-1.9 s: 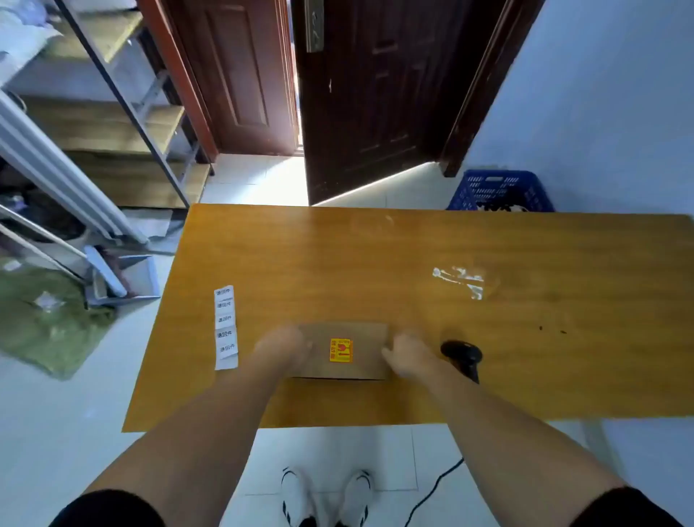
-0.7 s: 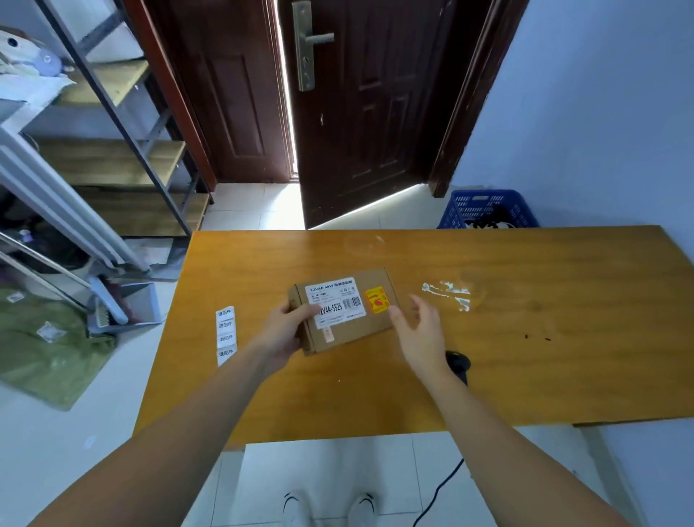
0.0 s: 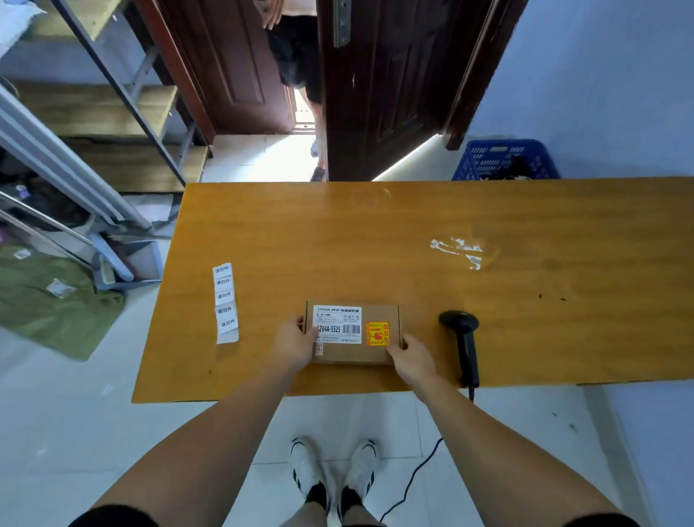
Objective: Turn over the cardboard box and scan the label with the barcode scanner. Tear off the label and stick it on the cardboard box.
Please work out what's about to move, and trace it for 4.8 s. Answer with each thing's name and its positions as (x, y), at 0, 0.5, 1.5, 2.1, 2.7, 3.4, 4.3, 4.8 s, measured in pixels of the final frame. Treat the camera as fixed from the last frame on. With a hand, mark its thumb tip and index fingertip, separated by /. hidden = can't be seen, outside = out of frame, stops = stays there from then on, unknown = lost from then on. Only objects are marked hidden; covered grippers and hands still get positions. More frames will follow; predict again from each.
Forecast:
black barcode scanner: (464, 342) (464, 342) (381, 351) (429, 343) (457, 335) (456, 330) stops
left hand: (315, 324)/(303, 317) (317, 328)/(305, 321) (314, 343)/(300, 346) (317, 344)/(300, 350) (317, 343)/(301, 349) (248, 324)/(240, 315) (214, 328)/(217, 302) (220, 333)/(218, 299)
right hand: (389, 341)/(389, 337) (423, 316)/(426, 305) (376, 362)/(381, 369) (419, 356)/(425, 355) (447, 344)/(458, 349) (324, 305)/(332, 279) (225, 326)/(237, 322) (229, 321)/(226, 314)

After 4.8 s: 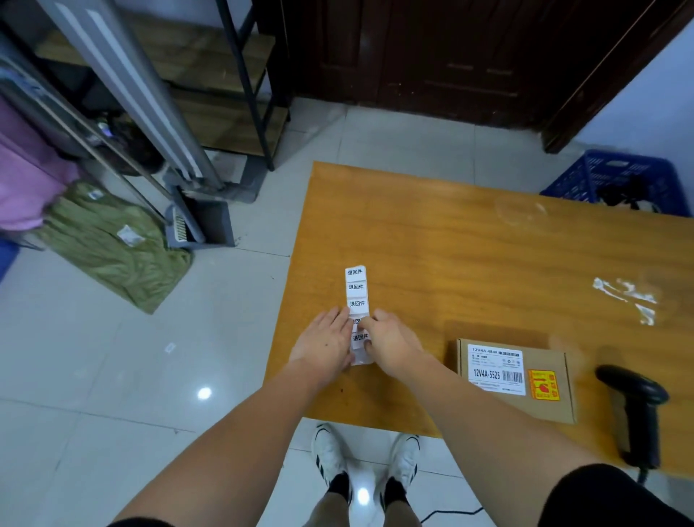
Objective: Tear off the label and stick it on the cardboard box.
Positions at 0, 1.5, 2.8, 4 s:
small white sticker label: (360, 338) (358, 339) (549, 357) (554, 360)
left hand: (356, 349)/(353, 308) (355, 350)/(354, 309) (548, 350)/(531, 362) (548, 354)/(529, 363)
right hand: (369, 338)/(362, 327) (360, 337)/(359, 335) (560, 362)/(562, 358) (565, 358)/(570, 356)

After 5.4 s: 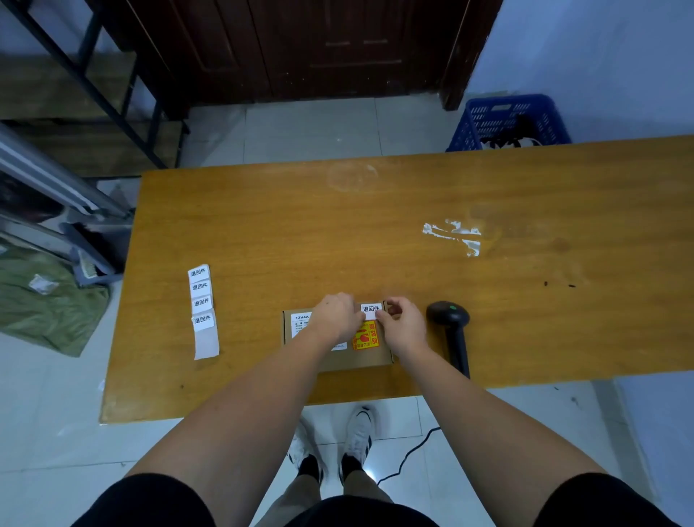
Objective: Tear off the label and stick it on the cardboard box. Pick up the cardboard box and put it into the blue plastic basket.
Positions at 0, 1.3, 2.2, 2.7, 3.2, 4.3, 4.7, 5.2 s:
brown cardboard box: (337, 338) (266, 272) hidden hidden hidden hidden hidden hidden
small white sticker label: (371, 311) (307, 231) hidden hidden hidden hidden hidden hidden
left hand: (359, 310)/(349, 316) (216, 275)/(202, 316) unknown
right hand: (379, 311)/(385, 300) (307, 261)/(333, 260) unknown

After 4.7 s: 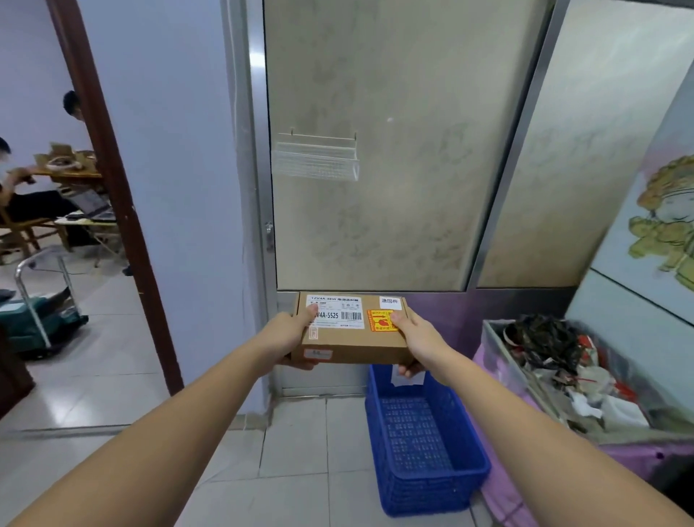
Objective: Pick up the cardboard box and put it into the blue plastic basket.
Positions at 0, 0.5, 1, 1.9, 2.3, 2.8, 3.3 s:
brown cardboard box: (352, 326) (340, 267) (371, 250) (451, 270) (443, 321) (423, 399) (424, 413)
small white sticker label: (390, 303) (365, 252) (392, 241) (471, 269) (460, 326) (437, 406) (433, 420)
left hand: (318, 304)/(321, 330) (316, 248)/(318, 263) (356, 234)/(356, 245) (443, 256)/(445, 263) (438, 308)/(436, 311) (414, 386)/(415, 389) (416, 400)/(418, 400)
right hand: (394, 309)/(390, 316) (368, 257)/(366, 263) (392, 244)/(394, 248) (461, 269)/(473, 280) (449, 328)/(459, 337) (428, 407)/(434, 414) (423, 424)/(428, 427)

